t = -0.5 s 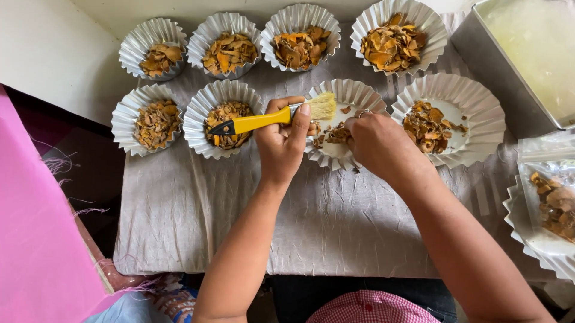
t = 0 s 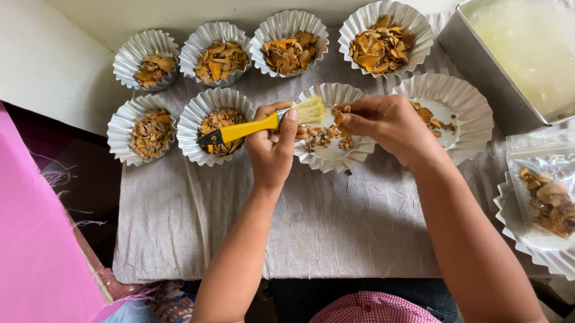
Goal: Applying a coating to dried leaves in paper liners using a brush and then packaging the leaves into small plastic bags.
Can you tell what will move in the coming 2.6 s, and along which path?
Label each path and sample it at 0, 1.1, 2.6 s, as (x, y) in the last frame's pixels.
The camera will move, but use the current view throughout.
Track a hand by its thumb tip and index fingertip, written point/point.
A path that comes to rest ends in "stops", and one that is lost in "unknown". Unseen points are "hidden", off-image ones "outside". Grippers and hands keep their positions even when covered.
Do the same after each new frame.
yellow-handled brush: (261, 126) (273, 131) (258, 119)
left hand: (293, 114)/(292, 106) (306, 121)/(306, 114) (287, 109)/(286, 102)
right hand: (340, 119)/(340, 111) (340, 117)/(334, 108) (328, 127)/(332, 121)

